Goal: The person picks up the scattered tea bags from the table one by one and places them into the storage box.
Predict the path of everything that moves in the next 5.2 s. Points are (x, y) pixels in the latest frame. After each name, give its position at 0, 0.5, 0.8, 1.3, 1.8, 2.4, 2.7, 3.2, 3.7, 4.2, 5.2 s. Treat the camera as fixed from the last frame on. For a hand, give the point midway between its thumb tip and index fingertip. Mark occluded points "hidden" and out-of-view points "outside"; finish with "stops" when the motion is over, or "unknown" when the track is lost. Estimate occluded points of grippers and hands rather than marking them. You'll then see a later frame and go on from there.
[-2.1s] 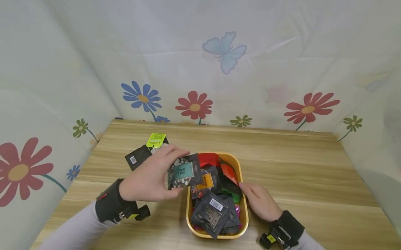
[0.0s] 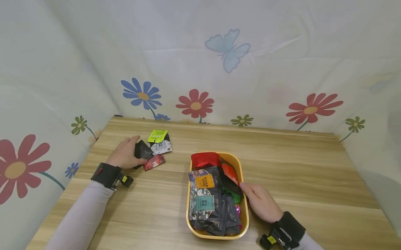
black tea bag with barcode: (142, 151) (144, 149) (153, 147) (202, 179) (207, 208) (207, 208) (207, 208) (207, 208) (207, 208) (207, 208) hidden
black tea bag with barcode: (144, 157) (144, 157) (144, 157) (144, 157) (144, 157) (144, 157) (144, 151) (145, 150) (151, 141) (176, 151) (206, 210)
left hand: (148, 147) (149, 145) (161, 146) (210, 175) (211, 174) (158, 134) (153, 144) (152, 147) (159, 140) (185, 149) (219, 192)

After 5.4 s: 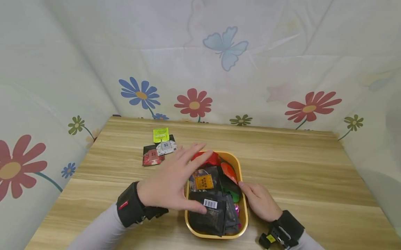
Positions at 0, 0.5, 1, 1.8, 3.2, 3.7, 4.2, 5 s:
red and black floral tea bag: (154, 156) (154, 156) (155, 156) (131, 145) (208, 182) (222, 216) stops
left hand: (211, 176) (170, 146) (162, 151) (136, 145) (216, 179) (213, 179) (180, 133) (167, 137)

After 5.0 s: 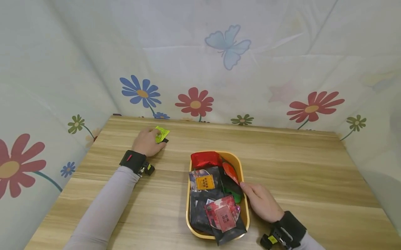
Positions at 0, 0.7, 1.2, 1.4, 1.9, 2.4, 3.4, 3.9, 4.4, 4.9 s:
neon yellow-green tea bag: (161, 134) (168, 137) (191, 144) (200, 152) (207, 170) stops
white and black floral tea bag: (165, 141) (165, 141) (165, 141) (165, 141) (165, 141) (165, 141) (158, 142) (171, 138) (208, 163) (208, 185)
left hand: (167, 137) (171, 139) (193, 146) (201, 154) (207, 159) (172, 132) (161, 137) (175, 138) (213, 161) (223, 177)

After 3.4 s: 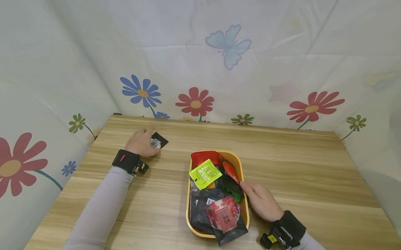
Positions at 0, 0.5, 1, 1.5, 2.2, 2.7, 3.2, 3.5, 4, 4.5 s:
white and black floral tea bag: (158, 142) (171, 138) (207, 163) (207, 185) (161, 212) (163, 210) (162, 208) (162, 202) (158, 183) (201, 159)
left hand: (162, 137) (176, 137) (212, 161) (222, 177) (196, 175) (173, 206) (170, 205) (172, 196) (170, 183) (211, 160)

